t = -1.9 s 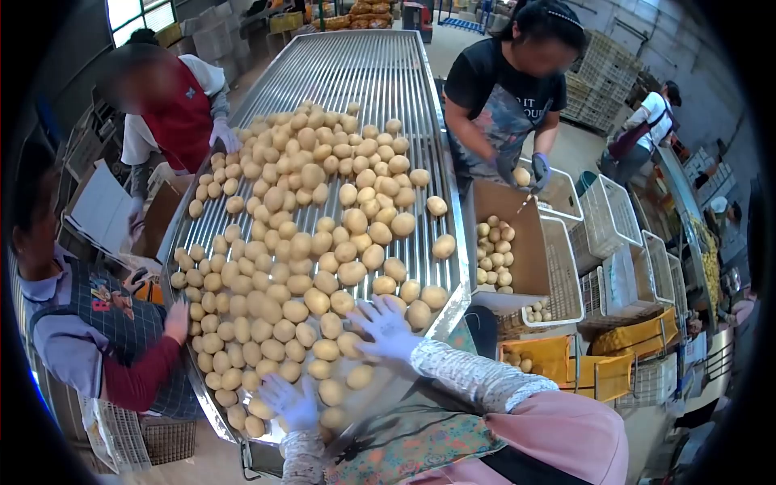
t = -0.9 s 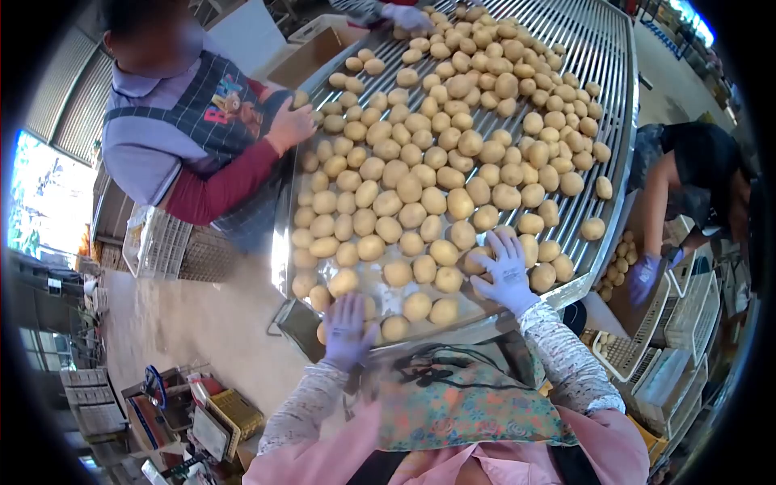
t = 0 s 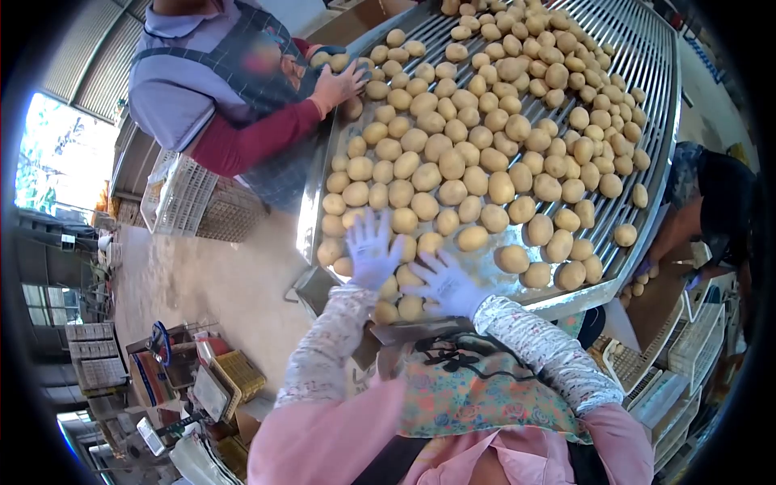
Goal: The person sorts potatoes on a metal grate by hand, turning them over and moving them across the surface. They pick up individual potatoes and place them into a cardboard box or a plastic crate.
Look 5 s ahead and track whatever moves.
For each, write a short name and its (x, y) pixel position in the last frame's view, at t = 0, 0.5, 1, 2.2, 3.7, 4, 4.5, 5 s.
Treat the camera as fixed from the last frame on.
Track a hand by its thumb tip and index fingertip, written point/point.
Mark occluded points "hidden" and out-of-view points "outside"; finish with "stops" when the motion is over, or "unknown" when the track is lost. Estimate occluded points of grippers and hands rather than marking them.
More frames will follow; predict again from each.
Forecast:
left hand: (407, 248)/(393, 220) (437, 210)/(421, 179) (422, 311)/(426, 279) (426, 265)/(411, 233) (436, 244)/(428, 201) (476, 277)/(474, 238) (443, 278)/(437, 242) (493, 218)/(487, 187)
right hand: (429, 306)/(408, 287) (525, 207)/(529, 181) (484, 281)/(479, 255) (548, 238)/(555, 208) (570, 257)/(579, 240) (537, 240)/(552, 210) (450, 301)/(451, 265) (505, 292)/(514, 267)

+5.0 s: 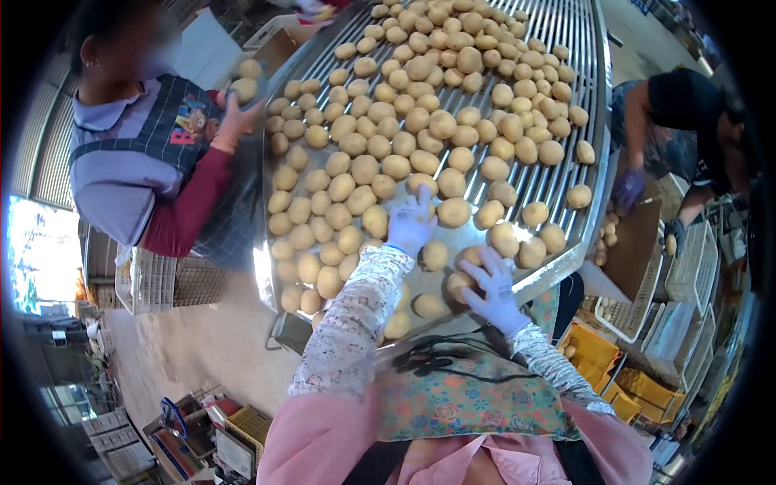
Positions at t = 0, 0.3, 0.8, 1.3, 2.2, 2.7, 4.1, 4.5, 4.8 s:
yellow potato: (470, 259) (509, 274) hidden hidden hidden hidden hidden hidden hidden
left hand: (436, 220)/(422, 192) (491, 307)/(493, 268) (385, 282)/(361, 257) (379, 307)/(355, 280) (414, 258)/(389, 228) (356, 288)/(332, 267) (436, 282)/(427, 249) (366, 302)/(345, 277) (360, 271)/(335, 244)
right hand: (466, 290)/(467, 264) (521, 267)/(514, 249) (585, 291)/(592, 272) (497, 230)/(511, 190) (545, 270)/(548, 243) (405, 331)/(390, 318) (519, 256)/(518, 224) (413, 309)/(397, 284) (483, 244)/(480, 229)

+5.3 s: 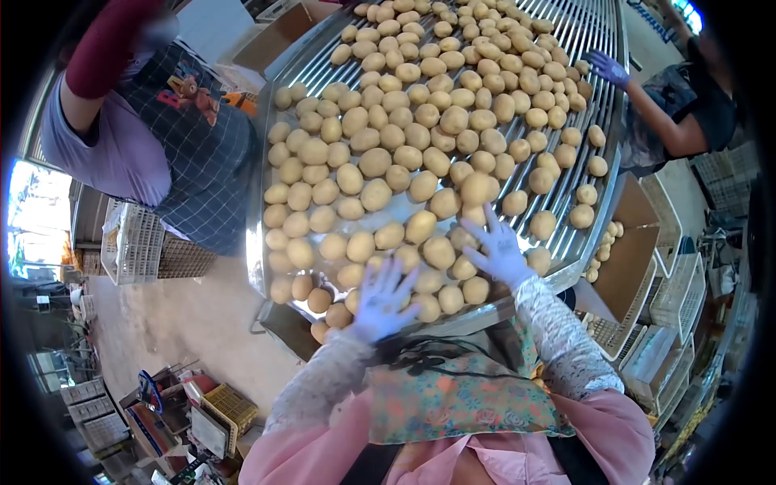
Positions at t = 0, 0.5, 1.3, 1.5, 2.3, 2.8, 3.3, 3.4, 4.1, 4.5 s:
yellow potato: hidden (492, 258) (492, 258) (492, 258) (487, 257) (455, 235) hidden hidden hidden hidden
left hand: (419, 305)/(414, 269) (420, 278)/(411, 243) (425, 295)/(420, 262) (381, 323)/(371, 293) (378, 306)/(358, 272) (407, 293)/(390, 264) (381, 216)/(364, 201) (438, 255)/(423, 227) (386, 293)/(364, 265) (344, 297)/(331, 273)
right hand: (469, 245)/(467, 218) (498, 183)/(496, 161) (487, 183)/(492, 154) (475, 190)/(476, 168) (491, 263)/(485, 243) (455, 253)/(460, 221) (599, 261)/(613, 246) (524, 273)/(522, 251) (514, 273)/(517, 240) (416, 325)/(395, 302)

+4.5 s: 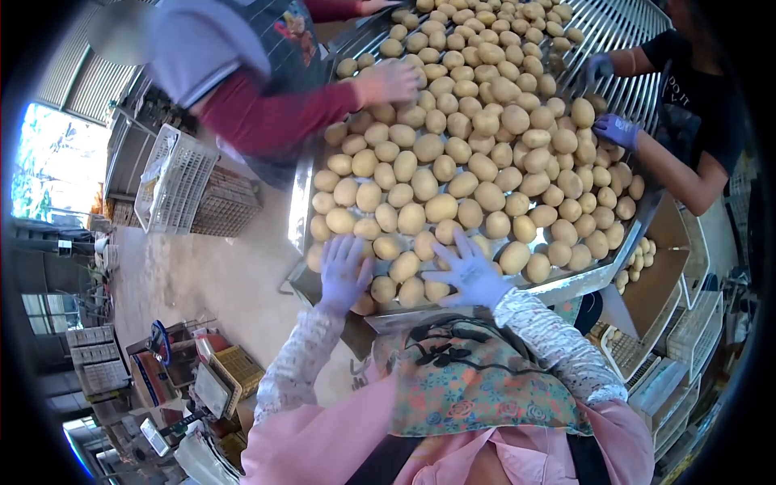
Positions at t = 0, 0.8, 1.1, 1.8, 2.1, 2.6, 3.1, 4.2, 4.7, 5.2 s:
yellow potato: hidden (519, 269) (659, 274) hidden hidden hidden hidden hidden hidden hidden
left hand: (377, 262)/(368, 237) (477, 291)/(481, 255) (378, 282)/(373, 249) (399, 216)/(385, 192) (420, 271)/(416, 236) (403, 227)/(384, 202) (382, 229)/(383, 211) (370, 275)/(363, 243) (352, 299)/(338, 270) (371, 281)/(358, 251)
right hand: (442, 303)/(426, 275) (537, 263)/(528, 247) (646, 278)/(666, 270) (450, 297)/(449, 274) (475, 292)/(461, 270) (435, 300)/(416, 291) (434, 302)/(417, 288) (619, 266)/(638, 251) (450, 297)/(428, 277) (438, 288)/(420, 270)

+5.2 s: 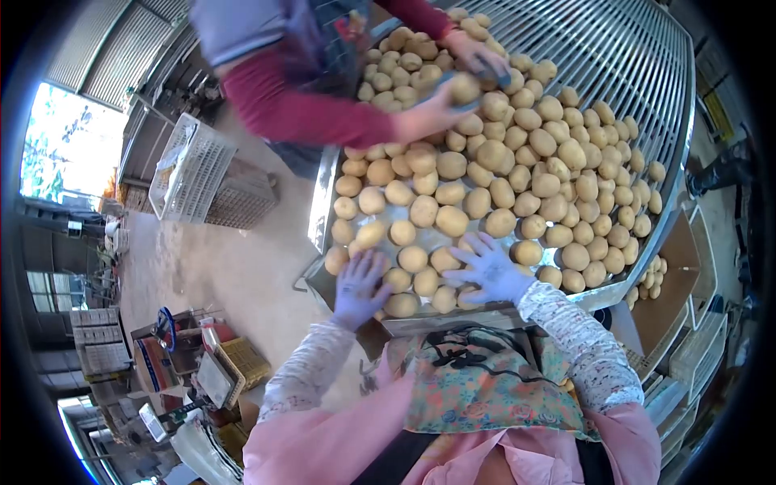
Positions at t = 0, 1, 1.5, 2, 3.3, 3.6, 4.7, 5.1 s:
left hand: (391, 284)/(380, 254) (443, 274)/(440, 241) (435, 248)/(426, 218) (411, 241)/(390, 212) (429, 282)/(423, 252) (423, 286)/(416, 255) (423, 288)/(417, 256) (383, 295)/(374, 268)
right hand: (458, 295)/(442, 276) (507, 265)/(507, 230) (448, 300)/(435, 283) (448, 301)/(434, 276) (468, 306)/(456, 272) (468, 306)/(456, 272) (468, 305)/(455, 273) (452, 310)/(433, 290)

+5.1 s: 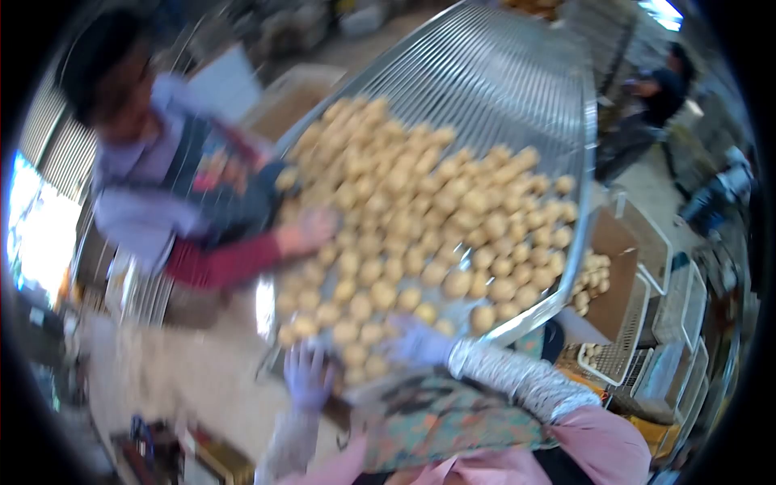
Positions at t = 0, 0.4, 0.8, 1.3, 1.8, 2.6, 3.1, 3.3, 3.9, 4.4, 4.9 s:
yellow potato: hidden hidden hidden hidden hidden (453, 301) (480, 318) (461, 336) hidden hidden hidden
left hand: (336, 367)/(322, 344) (357, 360)/(352, 337) (357, 320)/(335, 302) (387, 318)/(378, 295) (430, 294)/(411, 267) (412, 333)/(416, 312) (420, 321)/(413, 301) (455, 333)/(446, 302) (369, 327)/(345, 306) (344, 348)/(332, 324) (385, 344)/(381, 320)
right hand: (403, 366)/(380, 354) (408, 361)/(391, 350) (405, 360)/(388, 348) (426, 327)/(421, 299) (463, 331)/(463, 306) (459, 292)/(453, 272) (464, 301)/(460, 284) (455, 309)/(440, 301) (557, 282)/(569, 262) (410, 358)/(390, 334) (437, 322)/(430, 314)

